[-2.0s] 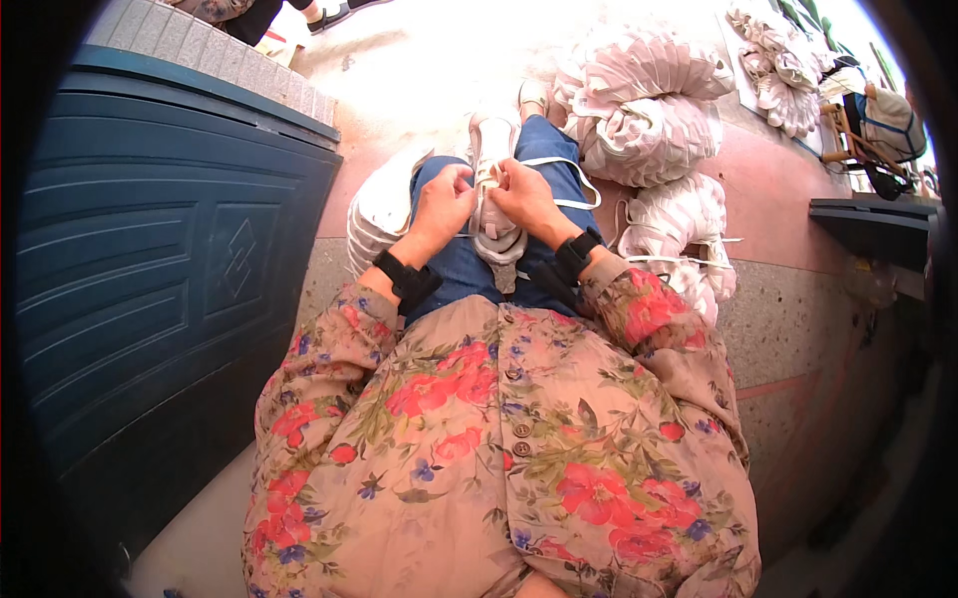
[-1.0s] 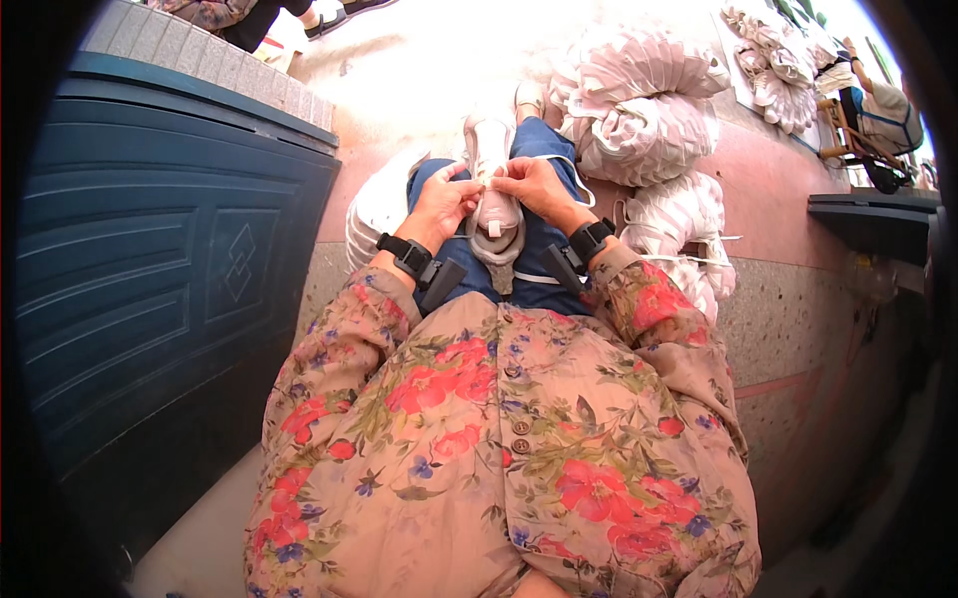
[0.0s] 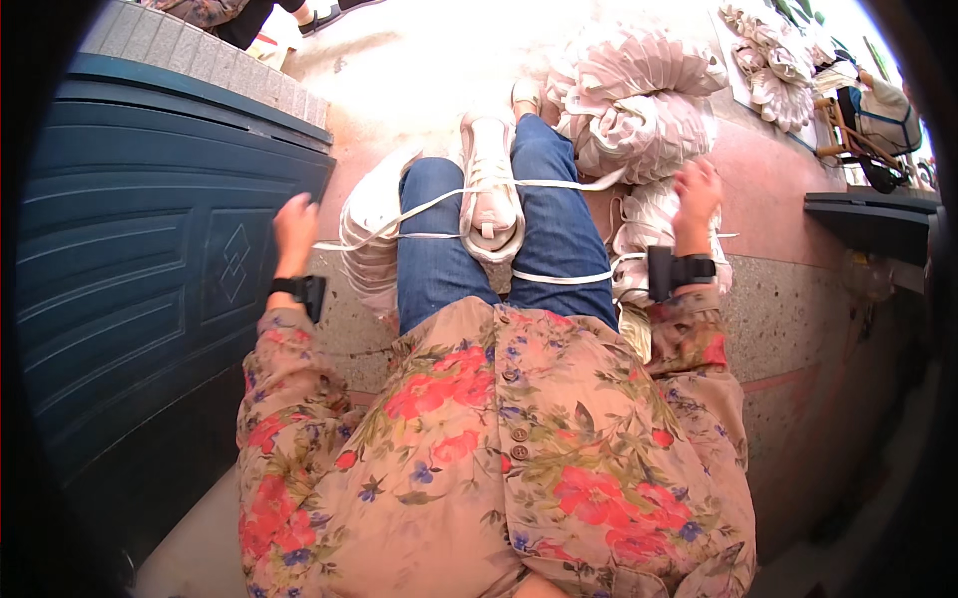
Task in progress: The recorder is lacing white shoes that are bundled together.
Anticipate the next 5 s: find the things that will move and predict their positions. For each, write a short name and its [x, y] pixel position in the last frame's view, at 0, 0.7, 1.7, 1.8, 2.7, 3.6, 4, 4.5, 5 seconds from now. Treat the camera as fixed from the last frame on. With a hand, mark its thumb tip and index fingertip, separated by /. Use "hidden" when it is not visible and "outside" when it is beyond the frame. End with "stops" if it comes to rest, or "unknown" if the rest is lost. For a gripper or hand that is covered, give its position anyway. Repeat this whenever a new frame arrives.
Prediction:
left hand: [313, 205]/[307, 196] [452, 192]/[448, 206] [323, 166]/[332, 136] [310, 157]/[324, 134] [463, 198]/[465, 207] [461, 201]/[462, 211] [466, 187]/[463, 192] [479, 196]/[467, 199] [490, 163]/[486, 152]
right hand: [686, 168]/[687, 163] [522, 173]/[527, 176] [803, 162]/[801, 145] [811, 168]/[810, 151] [529, 191]/[530, 195] [526, 196]/[532, 192] stops

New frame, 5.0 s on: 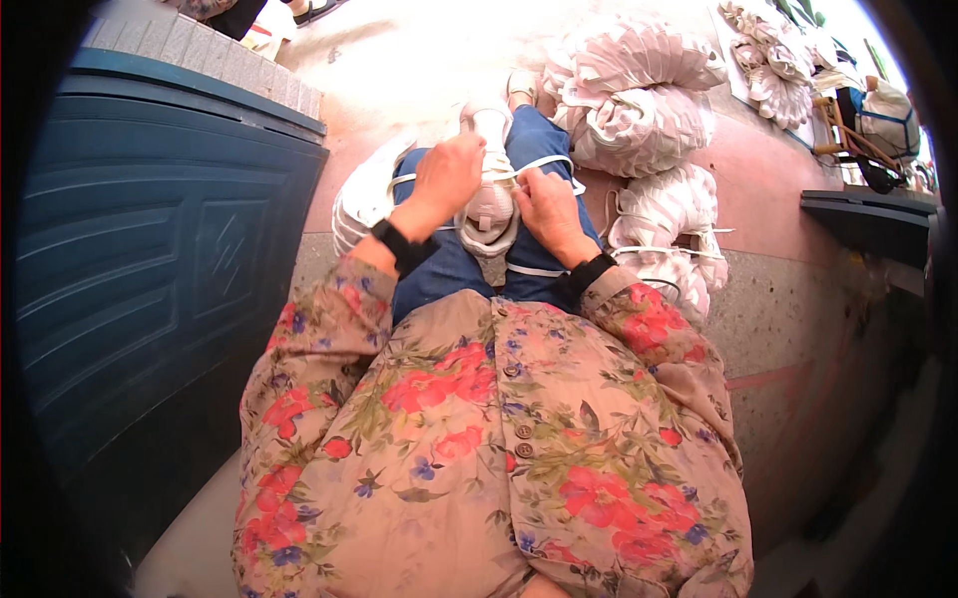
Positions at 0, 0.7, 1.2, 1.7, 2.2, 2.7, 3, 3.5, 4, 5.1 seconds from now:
white shoelace: [500, 173] [491, 161] [565, 160] [527, 175] [490, 176] stops
left hand: [487, 155]/[482, 144] [502, 135]/[493, 112] [525, 164]/[512, 140] [440, 159]/[449, 140] [450, 175]/[453, 163] [457, 181]/[448, 186] [459, 180]/[451, 186] [456, 182]/[449, 186] [419, 166]/[416, 159] [414, 163]/[419, 176]
right hand: [521, 193]/[523, 186] [504, 195]/[504, 192] [724, 125]/[735, 117] [836, 167]/[826, 150] [486, 210]/[486, 218] [484, 194]/[485, 191] [483, 191]/[486, 187] [484, 192]/[487, 188] [534, 176]/[535, 186] [702, 112]/[695, 112]

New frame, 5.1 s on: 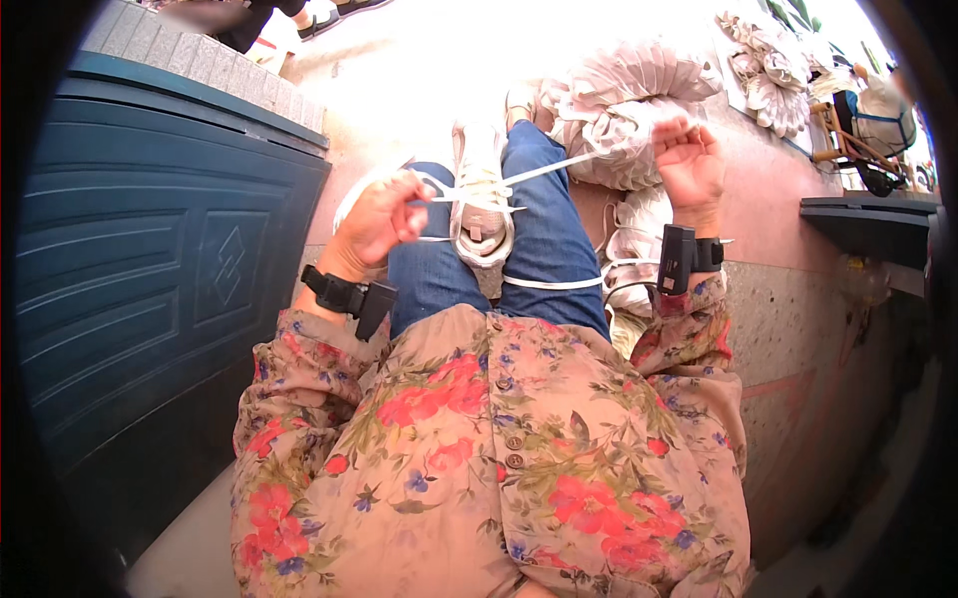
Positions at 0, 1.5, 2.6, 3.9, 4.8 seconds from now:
stack of white and pink shoe uppers: [352, 206] [352, 206] [352, 206] [381, 205] [355, 257]
left hand: [412, 178]/[417, 191] [452, 213]/[451, 214] [461, 214]/[461, 210] [361, 209]/[348, 209] [344, 298]/[335, 293]
right hand: [698, 124]/[691, 124] [520, 207]/[527, 214] [520, 208]/[522, 202] [517, 128]/[518, 126] [340, 198]/[349, 230]

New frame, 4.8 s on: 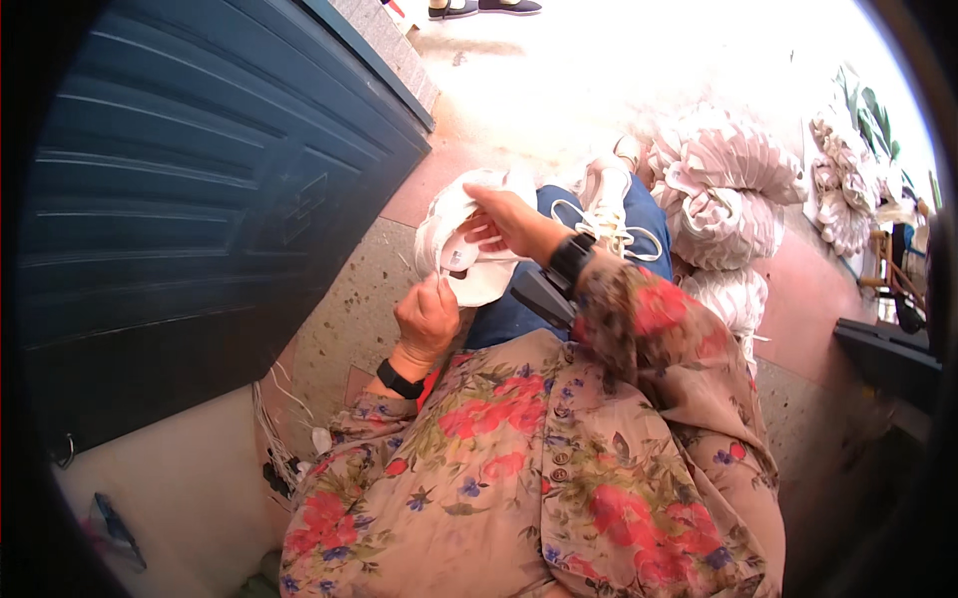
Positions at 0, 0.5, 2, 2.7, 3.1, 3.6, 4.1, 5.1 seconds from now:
stack of white and pink shoe uppers: [472, 247] [521, 265] [592, 224] [589, 217] [595, 217] [598, 220] [599, 222] [594, 216]
left hand: [443, 281]/[436, 273] [483, 224]/[489, 223] [558, 268]/[560, 250] [565, 295]/[569, 269] [576, 299]/[596, 264] [566, 293]/[596, 255] [562, 294]/[602, 259] [567, 278]/[606, 277]
right hand: [472, 187]/[465, 219] [580, 248]/[561, 252] [634, 262]/[609, 269] [616, 244]/[595, 230] [629, 249]/[606, 234] [624, 249]/[601, 234] [623, 250]/[596, 236] [607, 255]/[625, 248]

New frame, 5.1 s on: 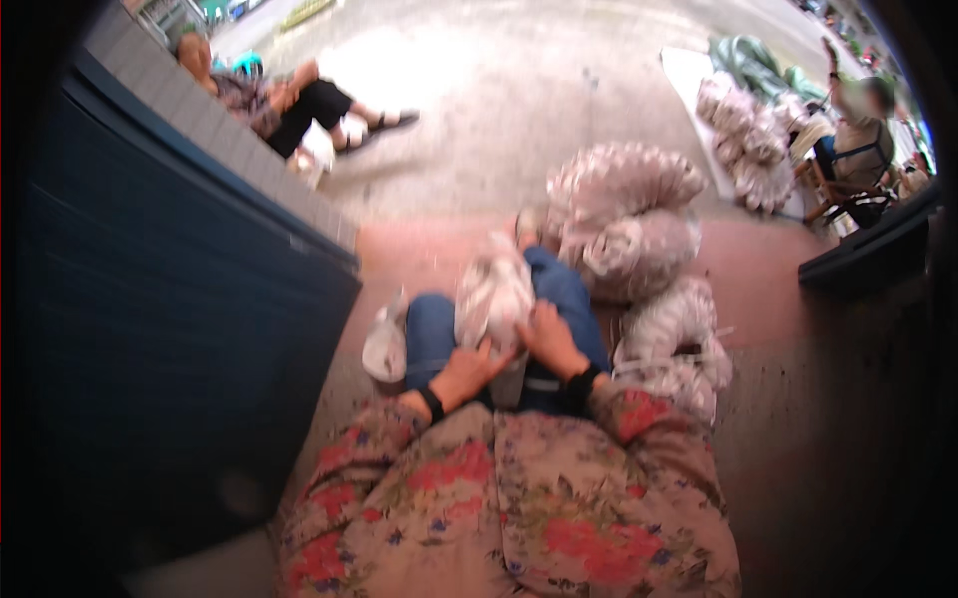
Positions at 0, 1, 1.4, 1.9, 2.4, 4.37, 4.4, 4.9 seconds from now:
left hand: [489, 360]/[521, 347] [493, 380]/[512, 345] [465, 337]/[466, 319] [468, 333]/[469, 311] [463, 323]/[452, 329] [480, 329]/[471, 334] stops
right hand: [517, 328]/[533, 315] [525, 334]/[533, 324] [523, 325]/[527, 312] [515, 316]/[513, 297] [504, 312]/[497, 301] [517, 342]/[526, 329] [518, 341]/[527, 328] [538, 350]/[539, 343]

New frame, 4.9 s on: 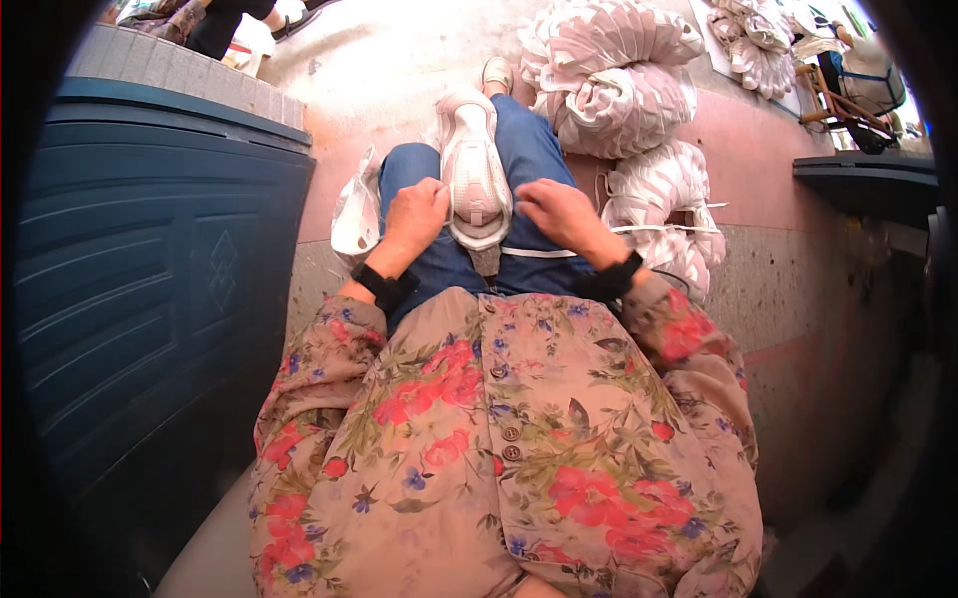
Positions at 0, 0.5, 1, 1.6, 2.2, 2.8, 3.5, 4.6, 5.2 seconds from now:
white shoelace: [539, 253] [530, 238] [550, 190] [587, 182] [506, 132] [490, 137] [487, 138] [480, 134] [536, 125]
left hand: [449, 190]/[442, 195] [529, 250]/[533, 230] [459, 205]/[454, 219] [461, 187]/[460, 193] [474, 157]/[458, 145] [476, 150]/[461, 144] [477, 153]/[459, 143] [175, 214]/[183, 212] [99, 270]/[100, 286]
right hand: [524, 209]/[524, 201] [546, 236]/[550, 239] [591, 200]/[599, 199] [471, 186]/[470, 184] [505, 146]/[507, 163] [496, 148]/[495, 149] [493, 147]/[492, 148] [676, 179]/[670, 178] [860, 218]/[856, 196]

